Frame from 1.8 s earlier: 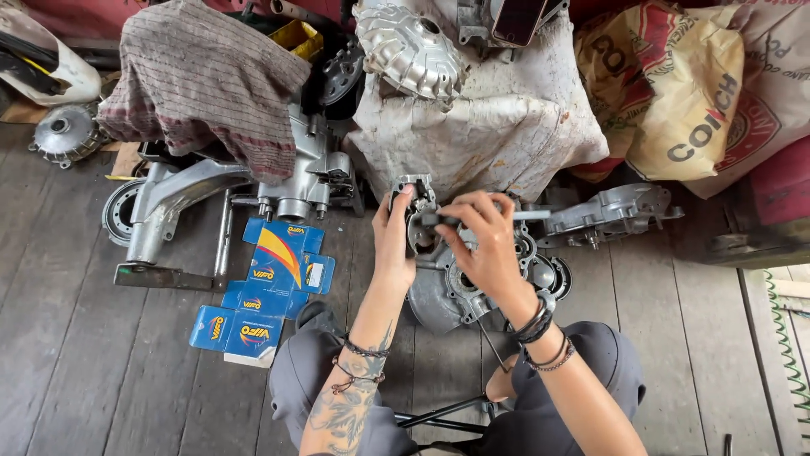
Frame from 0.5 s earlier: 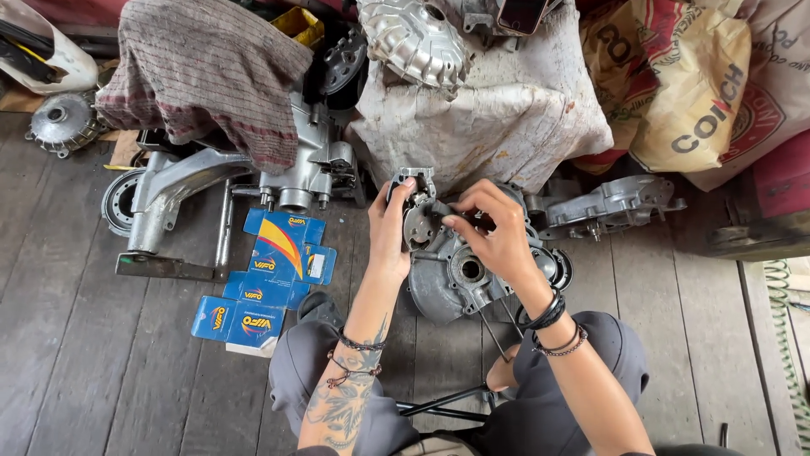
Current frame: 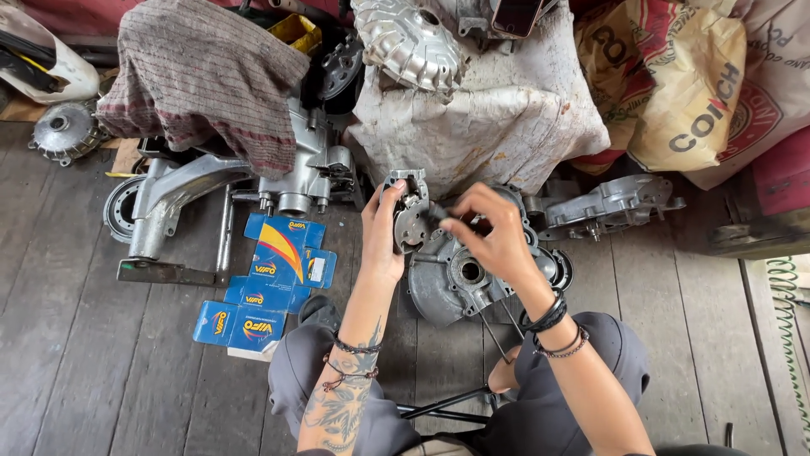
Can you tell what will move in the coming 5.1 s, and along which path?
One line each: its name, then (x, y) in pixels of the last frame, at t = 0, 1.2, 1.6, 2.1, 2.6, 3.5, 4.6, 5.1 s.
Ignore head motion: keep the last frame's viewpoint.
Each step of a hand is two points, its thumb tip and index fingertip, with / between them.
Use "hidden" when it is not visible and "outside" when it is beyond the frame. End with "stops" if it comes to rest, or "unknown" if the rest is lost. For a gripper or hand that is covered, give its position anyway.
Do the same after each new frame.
small black-handled wire brush: (471, 223) (455, 243) (448, 230) (440, 233) (443, 234) (482, 204) (459, 225) (455, 224)
left hand: (403, 184)/(406, 190) (384, 182)/(391, 177) (398, 185)/(399, 183) (400, 184)/(403, 182) (400, 184)/(404, 184) (393, 176)/(425, 182) (418, 179)/(417, 186) (412, 178)/(417, 189)
right hand: (441, 222)/(455, 218) (446, 225)/(449, 229) (442, 218)/(446, 220) (432, 229)/(441, 228) (428, 235)/(439, 233) (461, 197)/(458, 191) (456, 209)/(460, 212) (455, 211)/(458, 217)

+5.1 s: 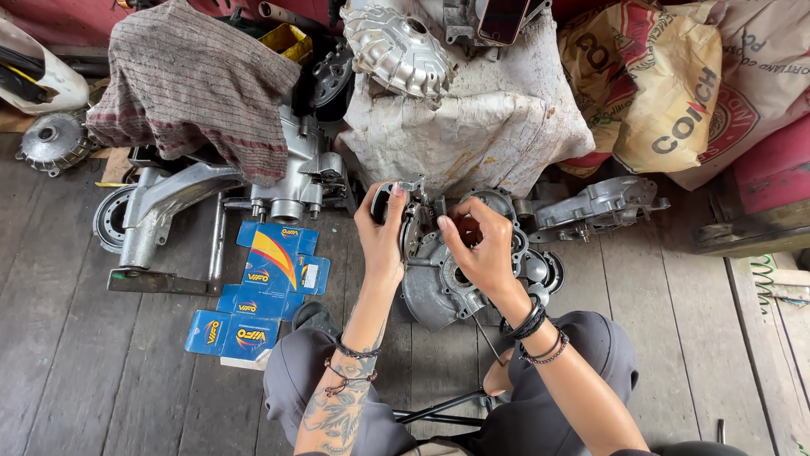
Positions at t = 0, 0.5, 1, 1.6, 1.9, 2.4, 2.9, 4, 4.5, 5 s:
small grey metal selector housing: (408, 219) (412, 221) (411, 220) (410, 222) (411, 223) (409, 221) (415, 219) (415, 219) (418, 227) (424, 229)
small black-handled wire brush: (447, 228) (451, 228) (451, 226) (451, 224) (455, 225) (451, 230) (474, 219) (501, 207) (500, 217) (501, 198)
left hand: (403, 183)/(409, 194) (410, 187)/(411, 197) (412, 186)/(412, 193) (409, 189)/(402, 192) (415, 189)/(418, 187) (421, 189)/(418, 183) (412, 188)/(411, 187) (402, 186)/(410, 187) (425, 199)/(429, 191) (441, 215)/(438, 198)
right hand: (446, 215)/(450, 221) (451, 211)/(455, 217) (449, 215)/(453, 221) (451, 213)/(455, 219) (455, 216)/(460, 222) (448, 218)/(454, 221) (448, 209)/(460, 208) (479, 200)/(484, 193) (475, 207)/(474, 203) (484, 202)/(480, 193)

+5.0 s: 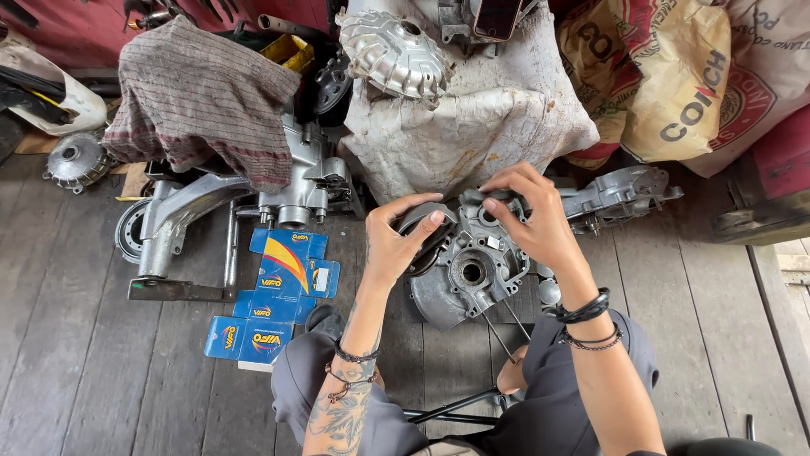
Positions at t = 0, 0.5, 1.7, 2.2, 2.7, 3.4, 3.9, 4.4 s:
small black-handled wire brush: (504, 195) (506, 211) (512, 210) (517, 197) (501, 201) (508, 193) (505, 197) (493, 206)
left hand: (444, 214)/(441, 198) (464, 244)/(456, 209) (466, 252)/(457, 216) (465, 247)/(456, 215) (425, 198)/(424, 211) (417, 189)/(433, 195) (423, 204)/(428, 192) (424, 202)/(429, 196)
right hand: (486, 200)/(482, 191) (475, 231)/(487, 222) (467, 227)/(493, 216) (479, 200)/(497, 196) (475, 217)/(483, 191) (470, 203)/(489, 181) (460, 214)/(487, 186) (452, 229)/(477, 196)

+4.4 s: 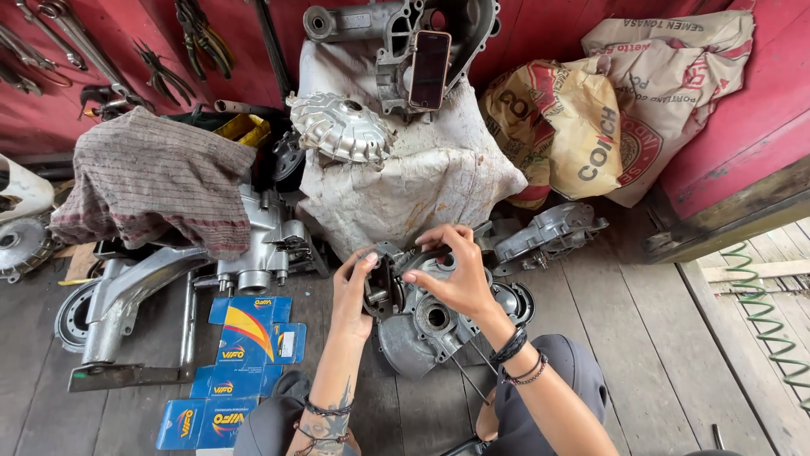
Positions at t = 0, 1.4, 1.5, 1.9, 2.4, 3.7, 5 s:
small grey metal selector housing: (385, 282) (378, 280) (381, 279) (380, 280) (374, 280) (372, 279) (350, 269)
small black-handled wire brush: (434, 253) (430, 254) (432, 251) (423, 257) (429, 257) (422, 265) (412, 271)
left hand: (374, 255)/(379, 250) (363, 246)/(363, 249) (363, 246)/(360, 252) (367, 243)/(365, 249) (376, 252)/(377, 243) (365, 250)/(366, 245) (314, 240)/(348, 244)
right hand: (400, 277)/(419, 246) (395, 272)/(411, 246) (408, 252)/(415, 243) (402, 261)/(407, 255) (404, 255)/(412, 258) (398, 277)/(408, 265) (391, 282)/(401, 270)

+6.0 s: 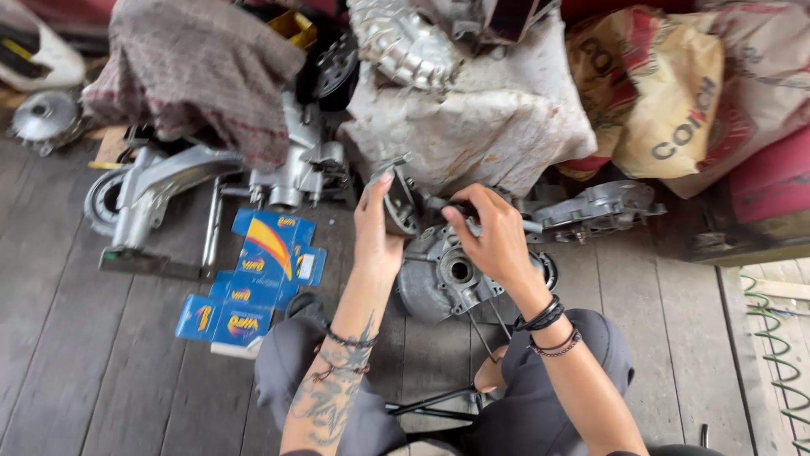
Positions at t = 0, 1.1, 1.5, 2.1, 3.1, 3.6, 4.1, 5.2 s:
small grey metal selector housing: (399, 200) (408, 210) (411, 225) (387, 366) (414, 431) (424, 453) (436, 428) (431, 411)
small black-handled wire brush: (466, 213) (449, 231) (470, 258) (502, 390) (477, 422) (487, 419) (487, 411) (483, 400)
left hand: (389, 175)/(390, 174) (424, 202)/(402, 194) (410, 196)/(400, 193) (409, 387)/(370, 308) outside/(412, 403) outside/(416, 410) outside/(429, 392) (469, 437)/(431, 385)
right hand: (447, 210)/(454, 204) (432, 218)/(447, 226) (462, 256)/(470, 251) (488, 364)/(488, 340) (464, 426)/(464, 414) (473, 418)/(471, 403) (479, 417)/(475, 399) (487, 412)/(486, 402)

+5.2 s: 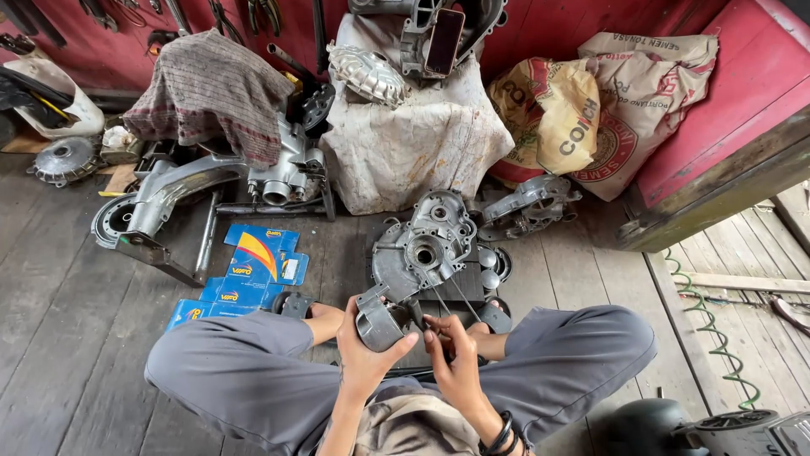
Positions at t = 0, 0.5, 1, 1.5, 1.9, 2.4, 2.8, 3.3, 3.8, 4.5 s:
small grey metal selector housing: (381, 320) (382, 322) (383, 322) (429, 340) (540, 374) (545, 392) (551, 406) (541, 396) (534, 397) (538, 402)
small black-handled wire brush: (425, 326) (423, 332) (424, 337) (488, 336) (567, 407) (604, 397) (596, 397) (578, 379) (575, 376) (582, 381)
left hand: (411, 338)/(380, 302) (414, 340)/(380, 303) (413, 338)/(381, 302) (440, 358)/(436, 317) (547, 386)/(553, 364) (549, 391)/(565, 385) (553, 415)/(572, 409) (540, 406)/(559, 390) (537, 409)/(554, 393) (542, 414)/(561, 396)
right hand: (429, 337)/(427, 326) (423, 344)/(430, 340) (425, 348)/(431, 344) (484, 323)/(493, 318) (579, 385)/(587, 392) (601, 394)/(611, 405) outside outside outside outside

